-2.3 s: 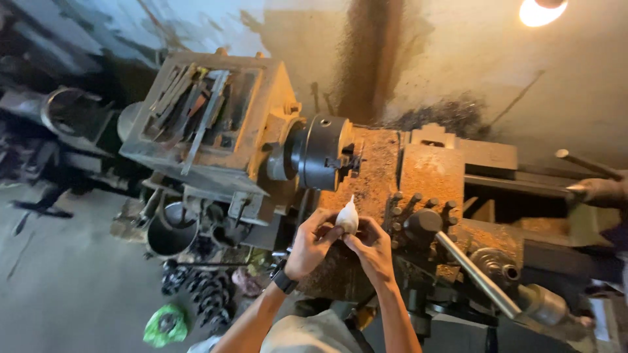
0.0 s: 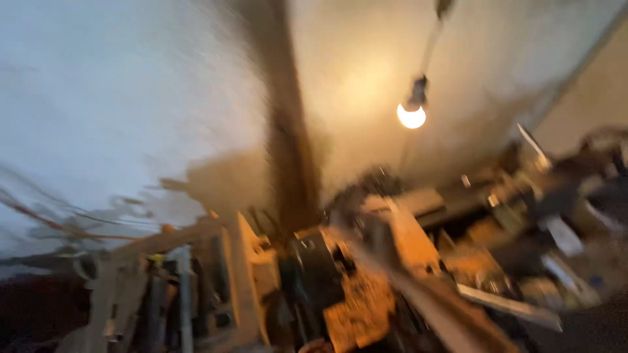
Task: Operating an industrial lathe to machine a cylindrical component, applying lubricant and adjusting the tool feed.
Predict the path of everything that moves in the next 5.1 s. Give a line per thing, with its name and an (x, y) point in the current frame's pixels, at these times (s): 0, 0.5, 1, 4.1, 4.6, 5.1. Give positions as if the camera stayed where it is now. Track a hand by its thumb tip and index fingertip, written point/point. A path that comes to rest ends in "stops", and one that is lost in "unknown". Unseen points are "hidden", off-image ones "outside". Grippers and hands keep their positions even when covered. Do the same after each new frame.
dark carriage handwheel: (520, 322) (520, 322) (520, 322) hidden outside outside
right hand: (338, 225)/(337, 230) outside outside unknown

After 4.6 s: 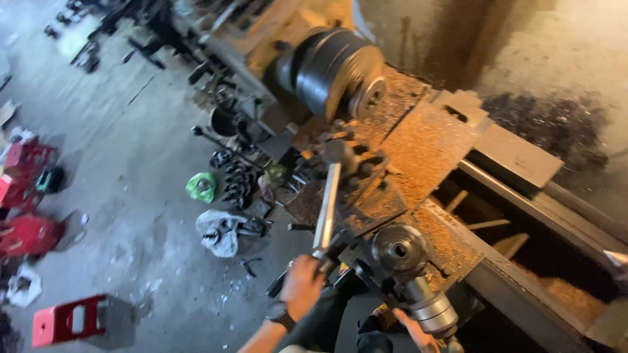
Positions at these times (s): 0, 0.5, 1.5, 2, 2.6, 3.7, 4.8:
dark carriage handwheel: (385, 297) (371, 276) (374, 283) (377, 287) (378, 285) (371, 274) (383, 287)
left hand: (324, 279)/(319, 264) (379, 278)/(361, 278) (371, 278)/(362, 280) (361, 259)/(361, 261) (367, 265)/(366, 267) (309, 264)/(305, 250) (375, 290)/(377, 277)
right hand: (400, 335)/(403, 332) (377, 292)/(380, 291) (375, 297)/(384, 292) (389, 301)/(391, 299) (391, 296)/(398, 283) (396, 276)/(395, 285) (414, 296)/(409, 295)

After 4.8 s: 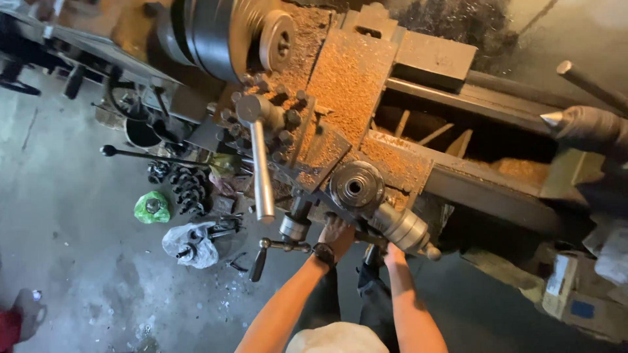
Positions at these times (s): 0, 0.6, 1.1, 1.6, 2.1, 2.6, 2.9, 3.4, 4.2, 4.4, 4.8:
left hand: (353, 238)/(351, 226) (370, 241)/(368, 231) (355, 243)/(346, 232) (358, 240)/(356, 227) (354, 241)/(350, 229) (312, 246)/(299, 237) (293, 248)/(271, 238) (313, 242)/(295, 233) (334, 214)/(329, 215) (333, 212)/(328, 209) (347, 220)/(334, 229)
right hand: (390, 230)/(386, 231) (382, 230)/(379, 229) (384, 231)/(377, 234) (382, 227)/(373, 227) (384, 233)/(382, 229) (384, 230)/(377, 225) (376, 236)/(369, 238) (367, 238)/(372, 231) (375, 241)/(376, 237) (369, 240)/(364, 249) (349, 237)/(359, 234)

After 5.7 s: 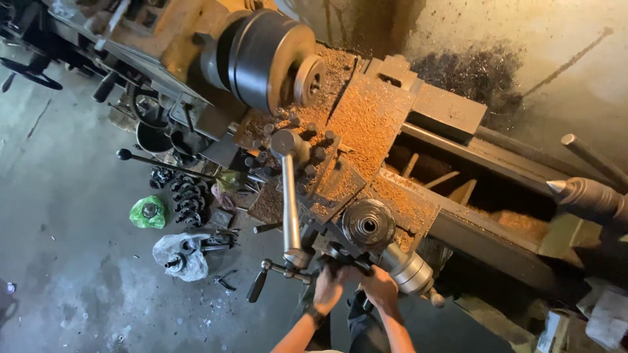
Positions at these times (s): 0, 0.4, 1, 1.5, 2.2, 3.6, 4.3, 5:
cross-slide crank with black handle: (286, 273) (293, 275) (296, 268) (296, 273) (296, 273) (296, 273) (257, 250) (248, 235)
dark carriage handwheel: (351, 261) (356, 263) (363, 263) (364, 263) (363, 262) (356, 269) (355, 276) (320, 225)
left hand: (341, 268)/(337, 267) (305, 283)/(287, 270) (314, 273)/(292, 250) (353, 264)/(350, 253) (377, 281)/(376, 272) (408, 281)/(410, 271) (270, 246)/(270, 243) (158, 86)/(149, 73)
right hand: (356, 276)/(363, 273) (334, 261)/(351, 269) (370, 252)/(378, 256) (395, 257)/(395, 254) (384, 264)/(382, 267) (386, 263)/(376, 270) (361, 308)/(360, 313) (418, 284)/(429, 284)

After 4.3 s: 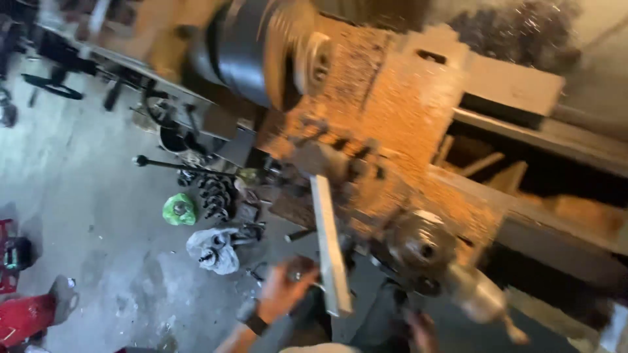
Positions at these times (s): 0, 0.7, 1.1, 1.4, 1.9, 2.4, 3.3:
round metal drum with splined shaft: (420, 247) (420, 247) (441, 217) (496, 167) (380, 51) (361, 87) (532, 100)
dark carriage handwheel: (394, 275) (367, 246) (367, 246) (367, 246) hidden hidden hidden
cylindrical steel lathe chuck: (263, 51) (263, 51) (291, 55) (299, 61) (307, 76) (299, 76) (292, 62)
left hand: (311, 270)/(310, 265) (162, 102)/(149, 89) (240, 5)/outside outside outside outside outside
right hand: (405, 309)/(403, 313) (496, 311)/(507, 310) (418, 217)/(456, 211) (484, 178)/(523, 188) (367, 64)/(369, 39) (356, 86)/(362, 75) (505, 113)/(543, 109)

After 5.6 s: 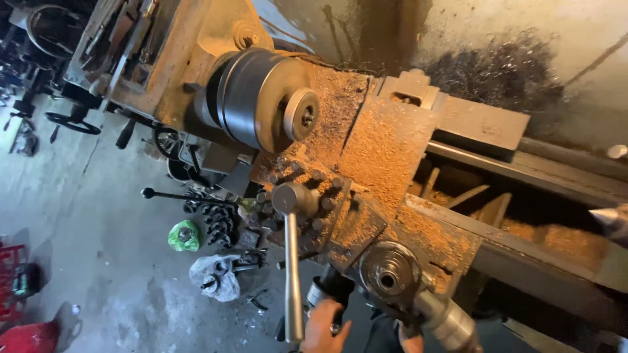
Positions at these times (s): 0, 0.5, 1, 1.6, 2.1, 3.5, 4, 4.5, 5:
cross-slide crank with black handle: (319, 319) (308, 308) (308, 308) (308, 308) (308, 308) (308, 308) (297, 302) (297, 305) (303, 311)
dark carriage handwheel: hidden (388, 307) (386, 303) (388, 306) (388, 299) (380, 301) (366, 298) (369, 289) (381, 303)
left hand: (351, 325)/(337, 300) (384, 298)/(365, 283) (372, 286)/(367, 285) (364, 274)/(362, 273) (382, 288)/(355, 277) (366, 276)/(359, 274) (316, 312)/(302, 296) (311, 315)/(297, 294) (366, 310)/(366, 296)

